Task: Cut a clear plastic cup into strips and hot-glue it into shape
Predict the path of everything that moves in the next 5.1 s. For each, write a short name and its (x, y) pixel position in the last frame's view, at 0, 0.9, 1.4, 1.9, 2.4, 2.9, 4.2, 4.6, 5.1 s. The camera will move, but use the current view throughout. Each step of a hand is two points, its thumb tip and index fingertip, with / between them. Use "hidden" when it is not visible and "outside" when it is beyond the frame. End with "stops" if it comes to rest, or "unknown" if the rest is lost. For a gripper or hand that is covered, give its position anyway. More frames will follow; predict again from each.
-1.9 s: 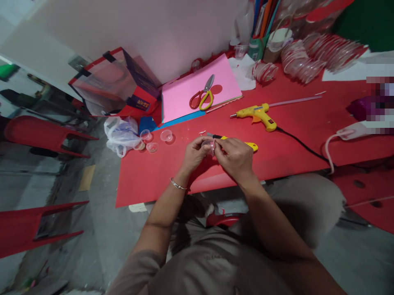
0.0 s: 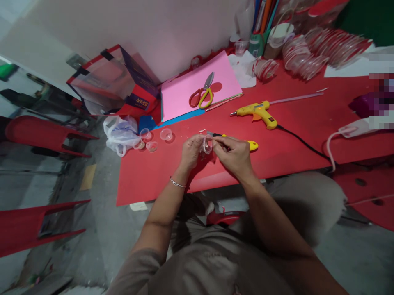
small clear plastic cup: (207, 146) (208, 147) (197, 139) (199, 139) (205, 140) (208, 140) (213, 142) (217, 144) (217, 143)
left hand: (200, 136)/(209, 140) (203, 136)/(212, 140) (187, 127)/(200, 135) (188, 126)/(201, 134) (199, 133)/(204, 133) (197, 131)/(201, 138) (207, 141)/(209, 149) (210, 141)/(211, 148) (207, 143)/(206, 146)
right hand: (214, 142)/(210, 140) (218, 142)/(213, 142) (227, 132)/(224, 133) (218, 138)/(214, 134) (211, 140)/(208, 136) (204, 150)/(210, 132) (211, 149)/(208, 131) (211, 151)/(216, 132) (211, 150)/(214, 135)

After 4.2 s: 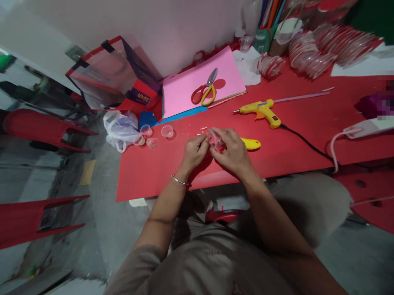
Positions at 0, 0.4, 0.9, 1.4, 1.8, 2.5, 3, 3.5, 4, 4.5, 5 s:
right hand: (213, 146)/(210, 128) (213, 149)/(219, 130) (213, 147)/(216, 133) (211, 149)/(214, 136) (213, 148)/(213, 138) (214, 145)/(221, 127) (214, 147)/(215, 134) (209, 151)/(212, 133) stops

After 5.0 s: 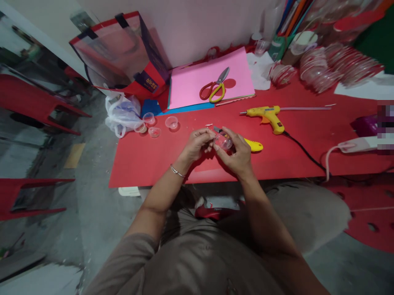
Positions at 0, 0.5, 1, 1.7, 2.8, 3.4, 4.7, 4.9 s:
right hand: (216, 147)/(222, 128) (216, 146)/(223, 128) (218, 145)/(225, 128) (218, 146)/(224, 129) (217, 146)/(221, 130) (218, 145)/(221, 130) (220, 144)/(222, 132) (223, 142)/(224, 132)

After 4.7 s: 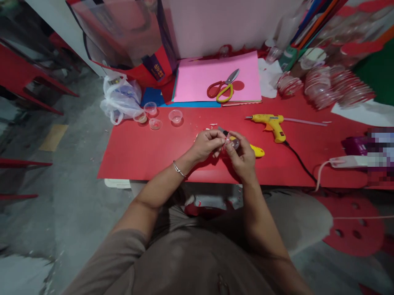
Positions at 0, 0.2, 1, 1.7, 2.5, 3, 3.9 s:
small clear plastic cup: (232, 143) (235, 142) (234, 141) (232, 142) (249, 140) (239, 141) (233, 144)
left hand: (230, 140)/(223, 144) (230, 139)/(226, 143) (231, 135)/(227, 140) (229, 139)/(221, 143) (223, 132)/(221, 138) (234, 139)/(219, 145) (232, 135)/(224, 143)
right hand: (227, 146)/(229, 133) (230, 144)/(231, 134) (234, 140)/(232, 134) (230, 142)/(230, 135) (246, 137)/(245, 133) (243, 136)/(236, 134) (228, 144)/(229, 135)

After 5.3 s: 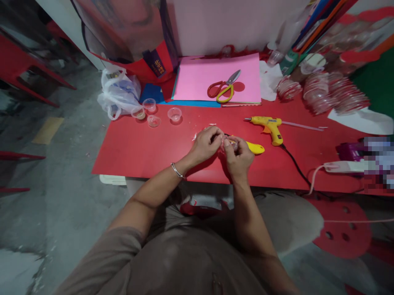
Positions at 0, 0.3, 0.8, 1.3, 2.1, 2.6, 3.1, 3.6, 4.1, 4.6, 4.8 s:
left hand: (221, 137)/(221, 141) (224, 131)/(222, 137) (230, 140)/(228, 139) (224, 139)/(227, 141) (228, 132)/(220, 144) (230, 133)/(223, 140) (225, 137)/(223, 139) (221, 135)/(219, 136) (230, 140)/(227, 140) (225, 139)/(227, 142) (223, 140)/(224, 143)
right hand: (225, 141)/(228, 139) (240, 139)/(229, 143) (241, 137)/(228, 143) (238, 138)/(226, 142) (229, 142)/(225, 140) (233, 140)/(228, 138) (231, 142)/(227, 139) (242, 139)/(233, 140) (241, 137)/(228, 141) (234, 139)/(228, 141) (232, 140)/(226, 142)

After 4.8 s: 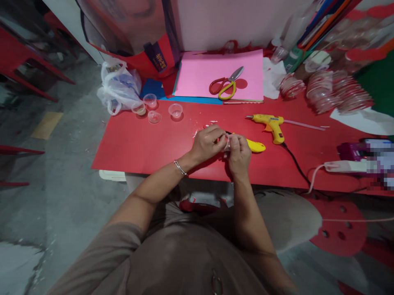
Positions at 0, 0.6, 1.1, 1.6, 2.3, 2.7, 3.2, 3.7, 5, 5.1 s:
small clear plastic cup: (227, 145) (231, 144) (234, 142) (231, 144) (225, 144) (231, 146) (234, 143) (230, 144) (235, 136) (236, 137)
left hand: (225, 137)/(225, 141) (224, 133)/(220, 133) (226, 139)/(227, 143) (224, 139)/(227, 143) (220, 141)/(217, 144) (217, 134)/(215, 140) (223, 137)/(225, 137) (221, 141)/(220, 145) (233, 144)/(233, 145) (234, 144)/(233, 145)
right hand: (234, 137)/(227, 139) (245, 134)/(230, 136) (247, 135)/(233, 136) (246, 135)/(233, 137) (233, 141)/(228, 137) (242, 136)/(232, 137) (250, 134)/(234, 135) (244, 136)/(232, 136) (255, 133)/(238, 132) (250, 134)/(240, 130)

